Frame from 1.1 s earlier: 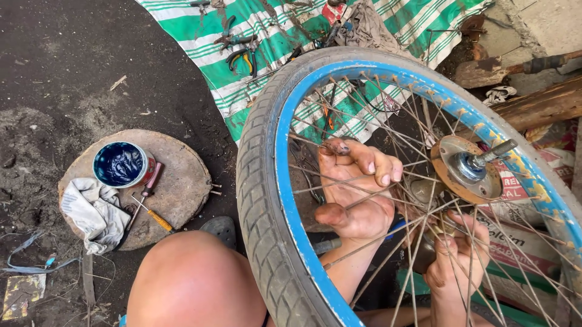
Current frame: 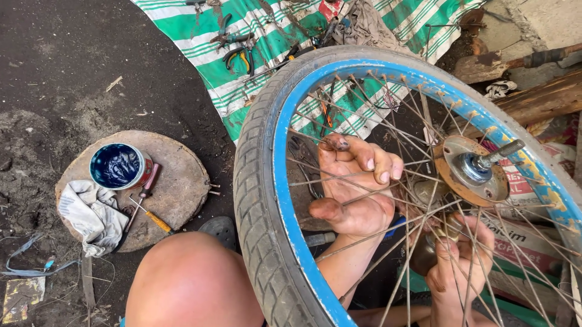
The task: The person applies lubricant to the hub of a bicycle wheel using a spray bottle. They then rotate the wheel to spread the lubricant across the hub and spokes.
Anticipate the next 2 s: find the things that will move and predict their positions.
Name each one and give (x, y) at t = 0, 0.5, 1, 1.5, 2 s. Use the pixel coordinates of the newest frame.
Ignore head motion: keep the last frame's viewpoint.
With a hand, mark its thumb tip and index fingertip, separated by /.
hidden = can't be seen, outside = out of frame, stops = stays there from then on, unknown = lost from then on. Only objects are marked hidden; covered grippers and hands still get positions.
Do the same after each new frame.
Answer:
left hand: (316, 214)/(343, 147) (314, 218)/(346, 149) (308, 213)/(342, 145) (306, 205)/(337, 141) (310, 203)/(338, 143)

